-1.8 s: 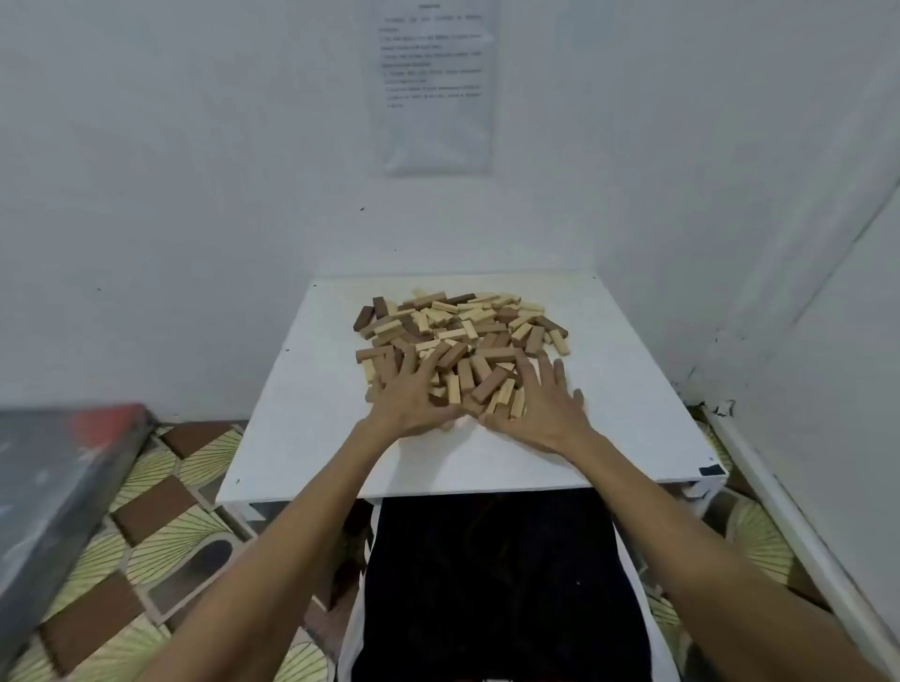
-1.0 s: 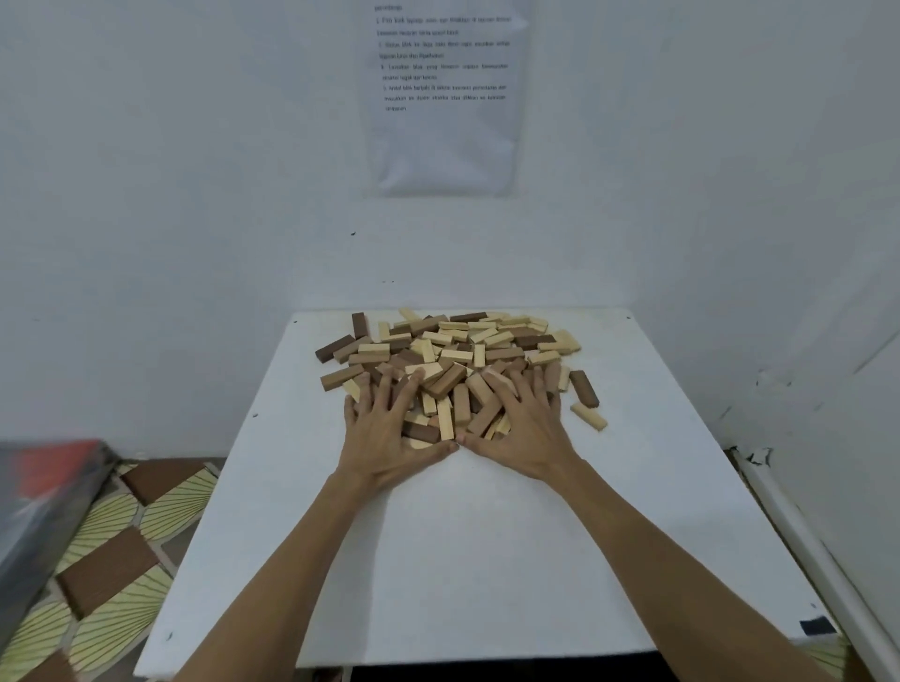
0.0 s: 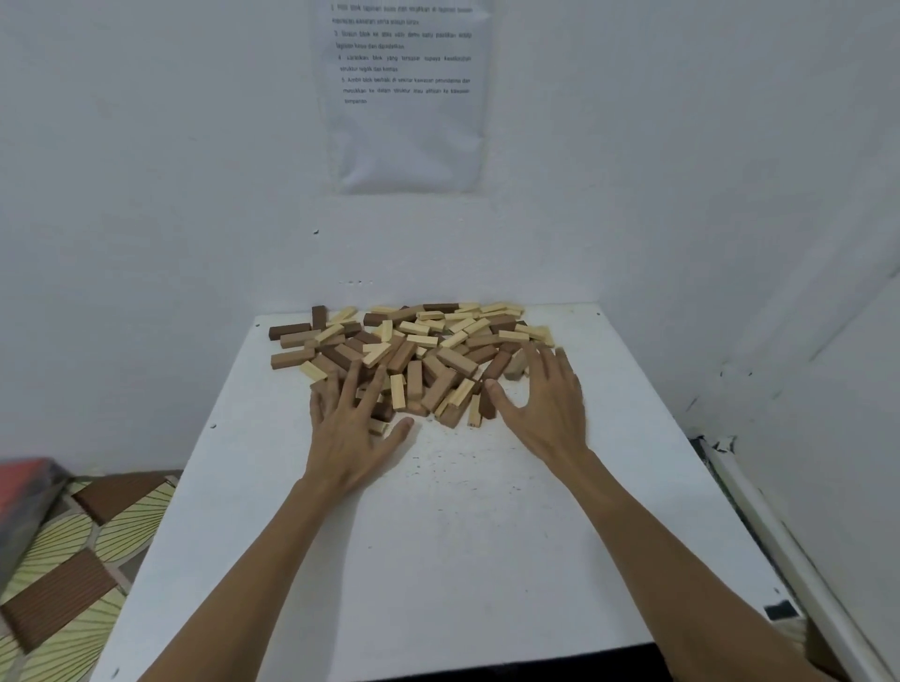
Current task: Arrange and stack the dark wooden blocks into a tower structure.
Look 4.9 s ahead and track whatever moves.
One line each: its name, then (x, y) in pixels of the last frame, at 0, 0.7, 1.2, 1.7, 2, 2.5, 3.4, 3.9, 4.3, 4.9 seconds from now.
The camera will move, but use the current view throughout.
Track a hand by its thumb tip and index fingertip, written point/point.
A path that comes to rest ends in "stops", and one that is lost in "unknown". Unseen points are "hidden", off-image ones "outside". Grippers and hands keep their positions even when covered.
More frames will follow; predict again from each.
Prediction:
pile of wooden blocks: (415, 357) (410, 358) (398, 374) (391, 364) (390, 361) (385, 361) (384, 368) stops
dark brown wooden block: hidden hidden hidden hidden hidden (465, 381) (495, 398) (495, 402) (491, 402) (532, 473)
brown wooden block: hidden hidden hidden hidden hidden hidden (497, 358) (513, 374) (510, 386) (538, 453)
tan wooden block: hidden hidden hidden hidden hidden (434, 427) (438, 438) (438, 450) (437, 453) (465, 461)
left hand: (407, 417)/(382, 367) (362, 349)/(326, 325) (334, 335)/(323, 323) (405, 440)/(366, 377) (389, 406)/(361, 358) (450, 445)/(410, 372) (435, 462)/(450, 445) (432, 466)/(431, 444) (434, 471)/(426, 445) (461, 478)/(457, 456)
right hand: (493, 381)/(527, 346) (485, 325)/(515, 304) (446, 334)/(458, 328) (434, 391)/(462, 357) (407, 370)/(440, 344) (481, 341)/(507, 330) (496, 394)/(499, 369) (496, 411)/(509, 370) (482, 408)/(507, 366) (538, 479)/(540, 408)

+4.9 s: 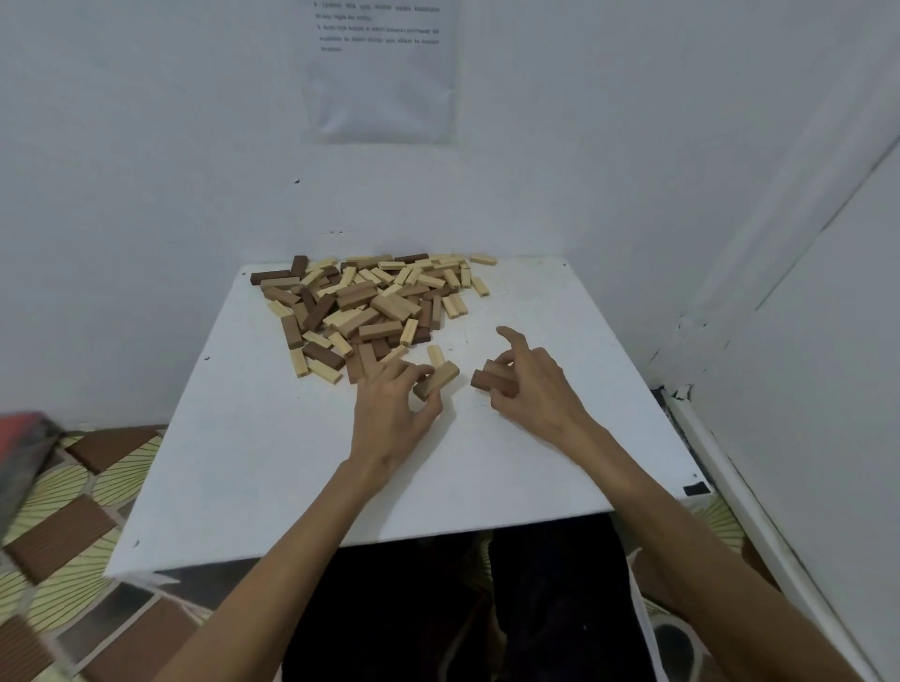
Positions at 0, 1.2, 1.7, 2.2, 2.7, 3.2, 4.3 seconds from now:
dark brown wooden block: (494, 382) (496, 427) (495, 423) (496, 420) (498, 415) (497, 413) (545, 391)
brown wooden block: (501, 370) (495, 411) (495, 409) (497, 404) (499, 398) (499, 396) (549, 376)
tan wooden block: (437, 380) (487, 399) (491, 396) (494, 392) (497, 390) (497, 388) (548, 370)
left hand: (433, 392)/(430, 375) (490, 435)/(470, 367) (484, 436)/(479, 393) (483, 432)/(476, 392) (483, 426)/(481, 388) (482, 425)/(475, 396) (530, 401)/(530, 371)
right hand: (500, 392)/(502, 332) (508, 434)/(516, 373) (509, 430)/(503, 383) (508, 428)/(503, 385) (508, 426)/(508, 383) (508, 426)/(508, 385) (557, 406)/(558, 373)

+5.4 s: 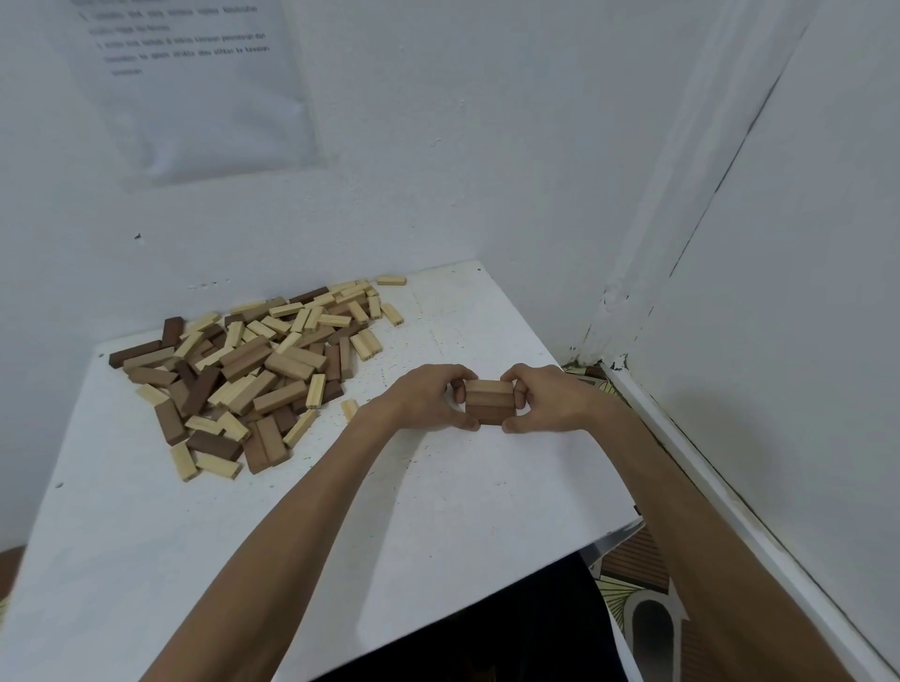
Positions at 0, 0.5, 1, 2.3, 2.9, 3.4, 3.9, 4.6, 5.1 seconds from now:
brown wooden block: (255, 449) (255, 449) (255, 449) hidden (260, 449) (320, 489) (339, 504) (343, 496) (389, 449)
light brown wooden block: (273, 440) (273, 440) (273, 440) (265, 443) (278, 453) (338, 497) (360, 503) (363, 492) (409, 446)
reddish brown wooden block: (280, 397) (280, 397) (280, 397) (281, 398) (324, 416) (383, 486) (383, 482) (384, 484) (428, 443)
left hand: (477, 425)/(477, 384) (477, 427)/(472, 371) (428, 407)/(423, 378) (277, 458)/(212, 420) (277, 474)/(233, 441) (343, 517)/(302, 477) (363, 547)/(331, 443) (366, 531)/(332, 438) (412, 483)/(378, 394)
right hand: (504, 425)/(503, 385) (502, 432)/(507, 371) (462, 404)/(464, 360) (302, 397)/(276, 366) (343, 419)/(320, 374) (405, 486)/(374, 440) (389, 517)/(382, 424) (374, 525)/(374, 428) (426, 477)/(422, 385)

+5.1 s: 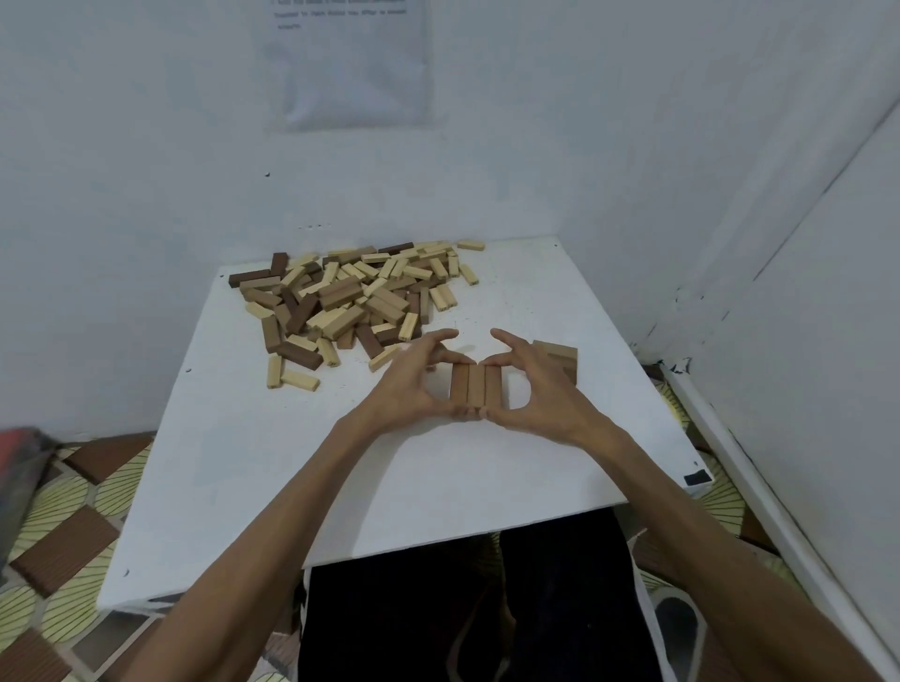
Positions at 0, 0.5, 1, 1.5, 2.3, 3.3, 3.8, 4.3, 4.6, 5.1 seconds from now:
brown wooden block: (458, 385) (530, 349) (540, 350) stops
light brown wooden block: (477, 385) (547, 351) (555, 352) stops
reddish brown wooden block: (494, 387) (561, 354) (571, 356) stops
left hand: (478, 413)/(455, 335) (543, 376)/(529, 306) (549, 376)/(538, 308) (552, 377)/(539, 309) (539, 382)/(529, 309) (550, 381)/(538, 314) (550, 381)/(538, 314) (541, 382)/(525, 306) (488, 350)/(487, 311) (381, 327)/(392, 300)
right hand: (489, 413)/(497, 332) (555, 377)/(572, 303) (560, 379)/(580, 311) (562, 380)/(581, 313) (564, 385)/(587, 315) (556, 382)/(579, 316) (556, 381)/(579, 316) (556, 368)/(578, 308) (534, 330)/(538, 298) (439, 324)/(435, 302)

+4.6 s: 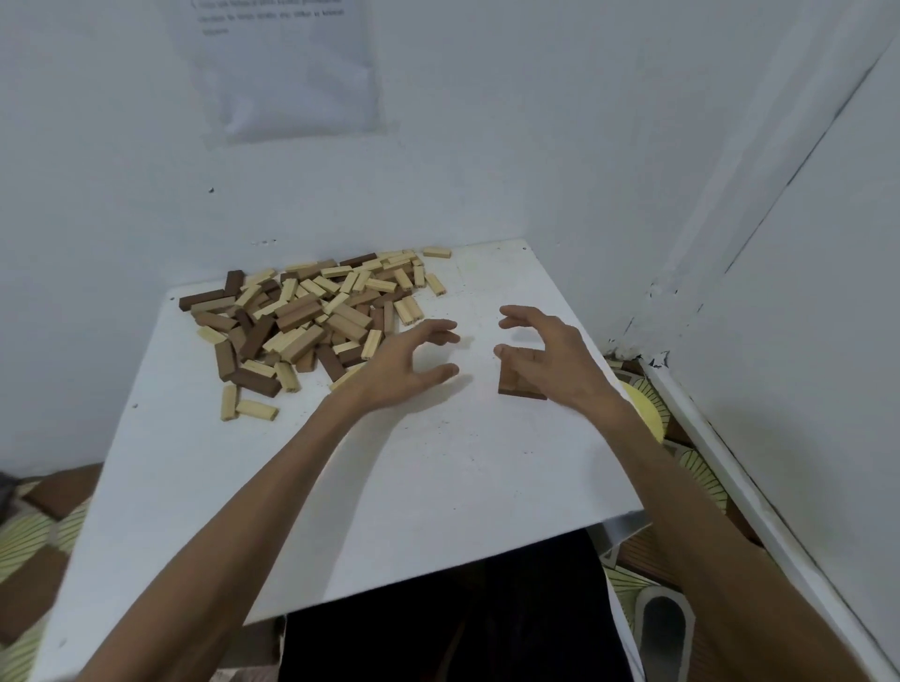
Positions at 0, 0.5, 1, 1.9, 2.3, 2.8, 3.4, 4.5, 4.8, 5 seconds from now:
tan wooden block: hidden hidden (353, 321) (360, 340) (370, 412) (371, 418) (384, 417) stops
tan wooden block: hidden hidden (350, 333) (364, 354) (378, 428) (375, 433) (390, 431) stops
pale tan wooden block: hidden hidden (384, 318) (405, 347) (411, 442) (413, 444) (398, 446) stops
left hand: (453, 368)/(451, 326) (341, 349)/(352, 319) (337, 341)/(348, 284) (367, 367)/(361, 332) (380, 441)/(369, 415) (356, 447)/(353, 408) (394, 474)/(370, 410) (378, 463)/(368, 423) stops
right hand: (499, 346)/(503, 311) (401, 343)/(396, 320) (380, 325)/(379, 302) (427, 352)/(425, 320) (438, 439)/(422, 436) (428, 452)/(417, 428) (408, 453)/(397, 392) (406, 462)/(403, 406) stops

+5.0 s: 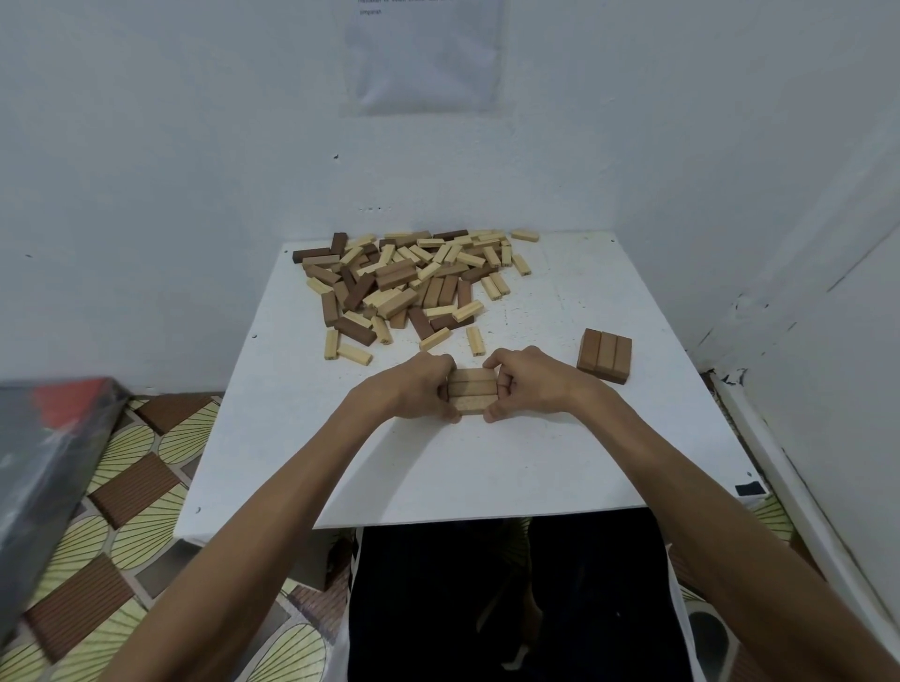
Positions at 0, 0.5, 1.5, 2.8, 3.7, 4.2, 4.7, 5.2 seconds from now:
tan wooden block: (472, 375) (472, 376) (486, 373) (612, 329) stops
tan wooden block: (472, 388) (472, 389) (485, 388) (609, 341) stops
pale tan wooden block: (474, 404) (474, 404) (485, 402) (606, 354) stops
left hand: (457, 417)/(448, 382) (462, 416)/(456, 372) (474, 416)/(470, 342) (588, 360)/(601, 305) (597, 372)/(601, 305) (594, 368)/(600, 311) stops
right hand: (484, 419)/(484, 371) (483, 416)/(486, 371) (495, 414)/(491, 334) (619, 366)/(631, 300) (617, 368)/(629, 306) (616, 369)/(626, 307) stops

